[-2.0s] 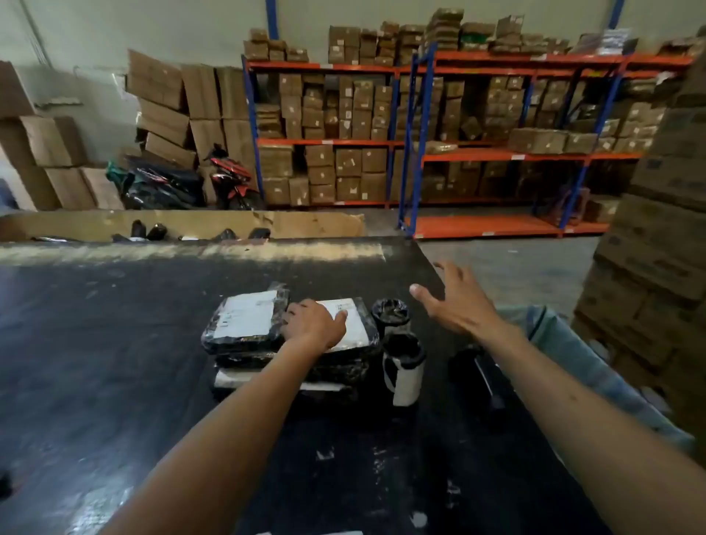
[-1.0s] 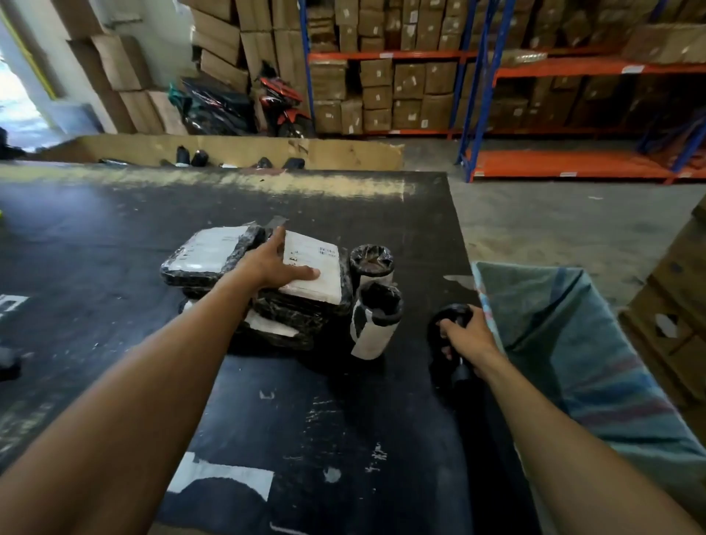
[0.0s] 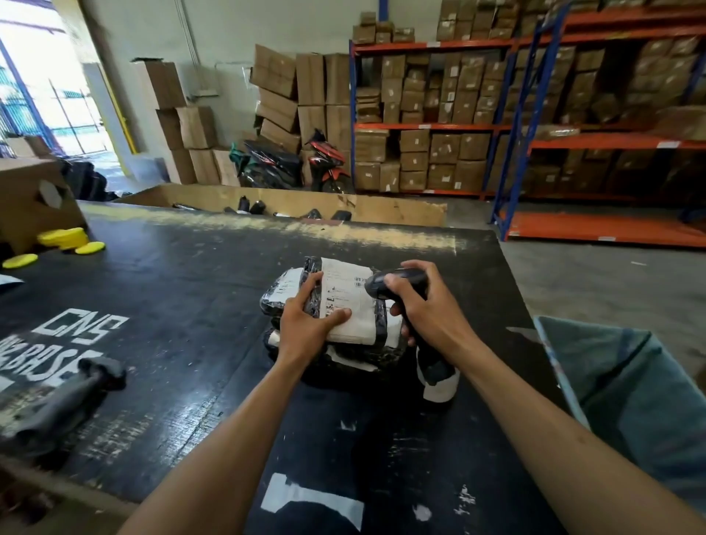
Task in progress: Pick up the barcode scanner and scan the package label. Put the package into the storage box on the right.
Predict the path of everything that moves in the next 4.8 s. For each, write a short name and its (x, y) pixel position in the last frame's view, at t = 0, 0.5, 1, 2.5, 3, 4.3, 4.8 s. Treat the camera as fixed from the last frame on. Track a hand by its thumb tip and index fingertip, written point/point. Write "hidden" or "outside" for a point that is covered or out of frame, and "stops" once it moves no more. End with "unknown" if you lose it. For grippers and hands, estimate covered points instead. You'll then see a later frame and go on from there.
black handheld barcode scanner: (415, 314) (401, 321) (401, 320) (396, 321) (388, 384) hidden (403, 421)
flat black-wrapped package with white label: (344, 302) (339, 308) (339, 305) (333, 304) (303, 301) (527, 299) (616, 379)
left hand: (351, 313)/(325, 275) (344, 319)/(320, 277) (345, 317)/(319, 272) (339, 317)/(315, 272) (313, 309)/(281, 275) (516, 291)/(504, 267) (581, 353)/(551, 329)
right hand: (388, 275)/(398, 265) (383, 271)/(399, 263) (383, 270)/(402, 263) (375, 267)/(394, 264) (359, 341)/(383, 342) (534, 306)/(564, 275) (622, 382)/(640, 358)

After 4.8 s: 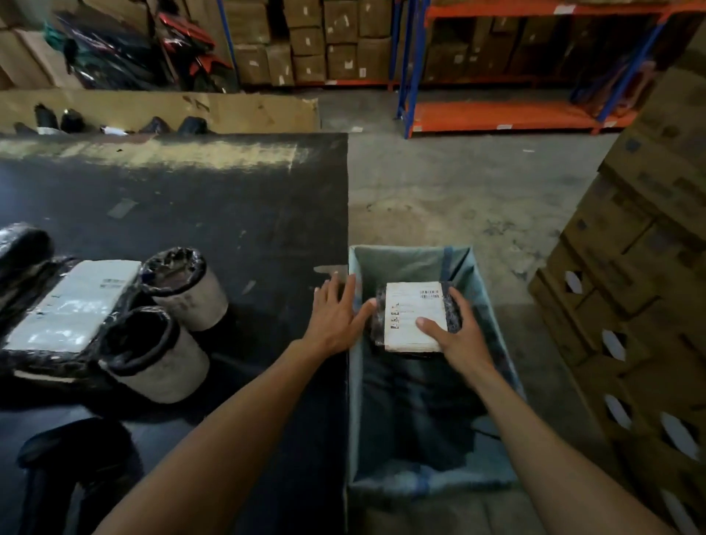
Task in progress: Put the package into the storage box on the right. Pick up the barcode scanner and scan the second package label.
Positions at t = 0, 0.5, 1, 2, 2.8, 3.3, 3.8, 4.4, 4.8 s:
black handheld barcode scanner: (57, 477) (57, 477) (57, 477) (57, 477) (57, 477) (57, 477) (56, 491) outside outside
flat black-wrapped package with white label: (416, 317) (383, 348) (373, 357) (379, 353) hidden hidden hidden hidden hidden
black-wrapped package with rounded corners and white label: (72, 309) (72, 309) (72, 309) (72, 309) (72, 309) (72, 309) (81, 322) (39, 334) outside
left hand: (372, 298)/(350, 270) (360, 304)/(354, 277) (359, 305)/(354, 279) (360, 308)/(355, 279) (298, 257)/(280, 233) (82, 304)/(55, 275) (87, 328)/(54, 271) (51, 370)/(25, 286) outside
right hand: (416, 322)/(443, 288) (385, 344)/(404, 324) (377, 357)/(396, 337) (374, 362)/(391, 332) (321, 287)/(350, 262) outside/(16, 334) (25, 475)/(85, 416) outside outside

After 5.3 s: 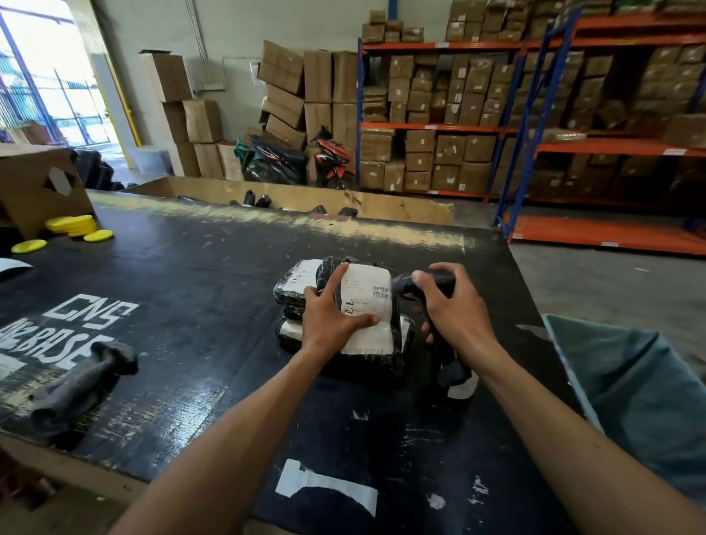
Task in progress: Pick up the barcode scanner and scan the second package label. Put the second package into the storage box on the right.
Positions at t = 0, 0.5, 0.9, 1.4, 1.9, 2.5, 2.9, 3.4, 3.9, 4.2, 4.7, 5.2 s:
black handheld barcode scanner: (439, 322) (437, 322) (422, 355) (407, 432) (412, 428) stops
black-wrapped package with rounded corners and white label: (361, 310) (360, 309) (340, 300) (340, 311) (416, 265) (652, 344) (612, 441) (569, 467) (569, 476) (570, 477) (584, 480) (584, 480)
left hand: (378, 316)/(347, 262) (378, 316)/(346, 261) (360, 304)/(324, 254) (358, 315)/(317, 271) (430, 274)/(384, 222) (619, 303)/(586, 293) (596, 370)/(564, 344) (589, 371)/(561, 347) (588, 372)/(561, 347) (587, 373)/(560, 349) (588, 374)/(561, 347) (600, 360)/(575, 342)
right hand: (416, 272)/(427, 268) (414, 271)/(425, 268) (390, 317)/(407, 308) (378, 390)/(399, 381) (478, 290)/(491, 266) (645, 354)/(653, 319) (606, 443)/(597, 415) (573, 478)/(571, 454) (558, 511)/(558, 458) (558, 510)/(556, 457) (562, 446)/(562, 420) (618, 373)/(622, 365)

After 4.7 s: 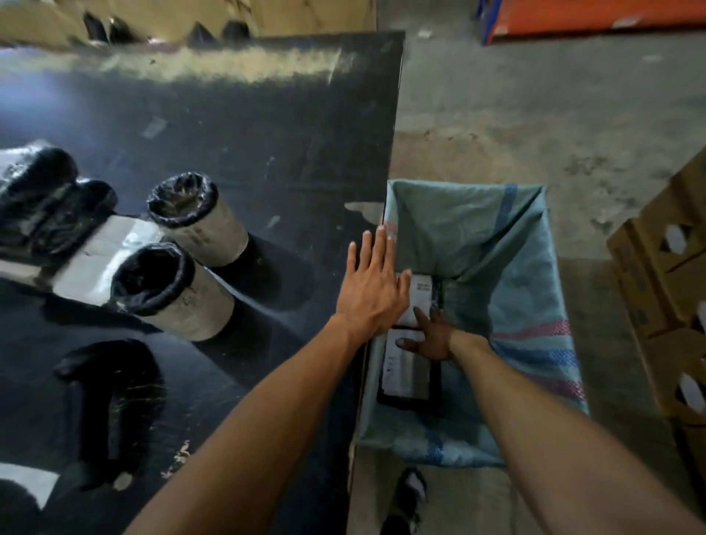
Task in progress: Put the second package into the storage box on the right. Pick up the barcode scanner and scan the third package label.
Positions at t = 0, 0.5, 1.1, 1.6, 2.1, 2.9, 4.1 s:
black handheld barcode scanner: (94, 405) (94, 405) (94, 405) (100, 404) (95, 421) outside (58, 439)
black plastic-wrapped package with wide white label: (107, 263) (107, 263) (107, 263) (118, 264) (89, 332) outside outside
left hand: (407, 270)/(386, 233) (397, 262)/(384, 231) (103, 200)/(96, 188) (118, 269)/(107, 241) (95, 341)/(71, 276) outside outside
right hand: (394, 339)/(416, 303) (428, 273)/(455, 252) (57, 174)/(109, 142) (47, 384)/(124, 331) (64, 412)/(90, 367) outside outside/(44, 361)

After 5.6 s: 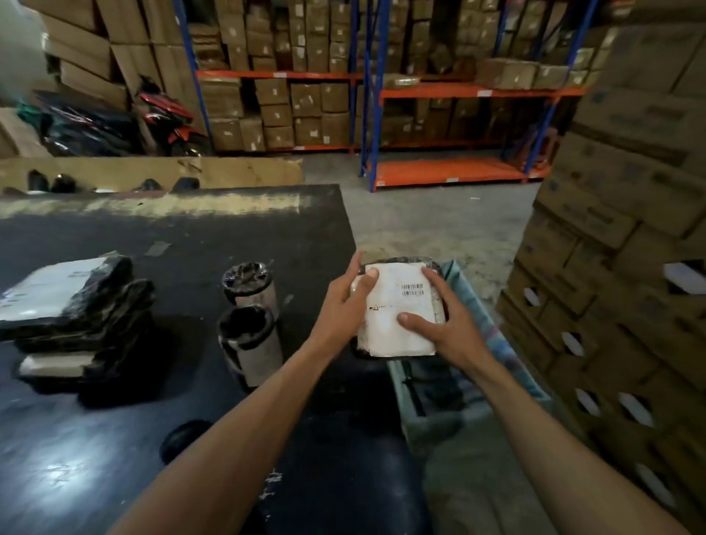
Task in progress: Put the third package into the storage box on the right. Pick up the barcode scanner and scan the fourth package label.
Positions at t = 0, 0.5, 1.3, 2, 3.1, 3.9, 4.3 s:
black handheld barcode scanner: (190, 446) (190, 446) (190, 446) (190, 446) (190, 446) (190, 446) (209, 475)
black plastic-wrapped package with wide white label: (398, 309) (424, 332) (388, 352) (392, 349) hidden hidden hidden
crinkled black-wrapped package with white label: (61, 293) (61, 293) (61, 293) (61, 293) (61, 293) (81, 293) (92, 302)
left hand: (374, 274)/(365, 251) (389, 303)/(369, 284) (382, 305)/(372, 288) (381, 307)/(373, 288) (286, 227)/(274, 223) (68, 289)/(24, 272) (73, 302)/(36, 281)
right hand: (398, 319)/(421, 271) (423, 332)/(429, 305) (388, 351)/(393, 333) (384, 356)/(395, 333) (312, 267)/(339, 247) (135, 434)/(189, 387) (149, 446)/(190, 421)

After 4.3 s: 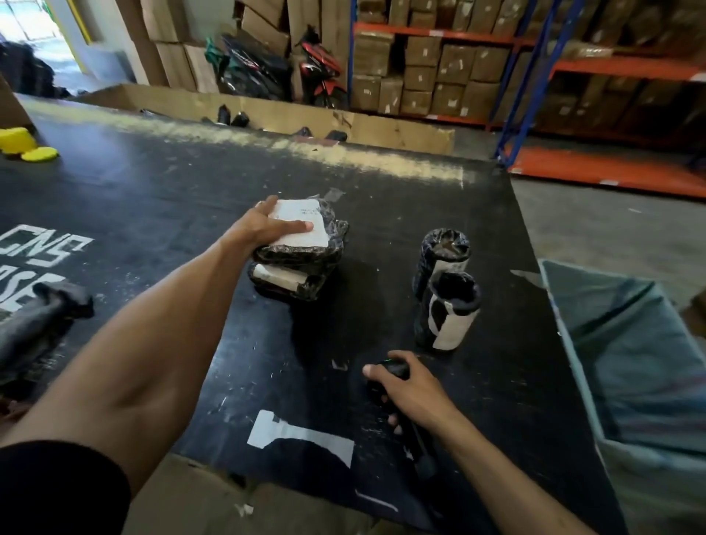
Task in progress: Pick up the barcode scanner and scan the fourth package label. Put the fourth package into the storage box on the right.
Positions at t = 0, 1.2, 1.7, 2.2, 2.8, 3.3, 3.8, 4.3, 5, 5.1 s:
black handheld barcode scanner: (403, 410) (371, 268) (384, 308) (392, 386) stops
crinkled black-wrapped package with white label: (300, 227) (297, 247) (289, 232) (330, 247) (465, 226) (653, 304) (560, 398) (538, 405) (545, 410) (545, 410)
left hand: (310, 225)/(276, 200) (311, 258)/(278, 205) (307, 237)/(262, 193) (347, 254)/(304, 208) (471, 221)/(444, 181) (642, 256)/(593, 243) (585, 321)/(559, 297) stops
right hand: (364, 367)/(382, 357) (341, 208)/(364, 209) (348, 259)/(375, 255) (357, 346)/(385, 344) (503, 241)/(530, 200) (654, 308)/(667, 281) (562, 397)/(558, 379) (537, 408)/(551, 386) (551, 378)/(559, 368) (556, 372)/(566, 363)

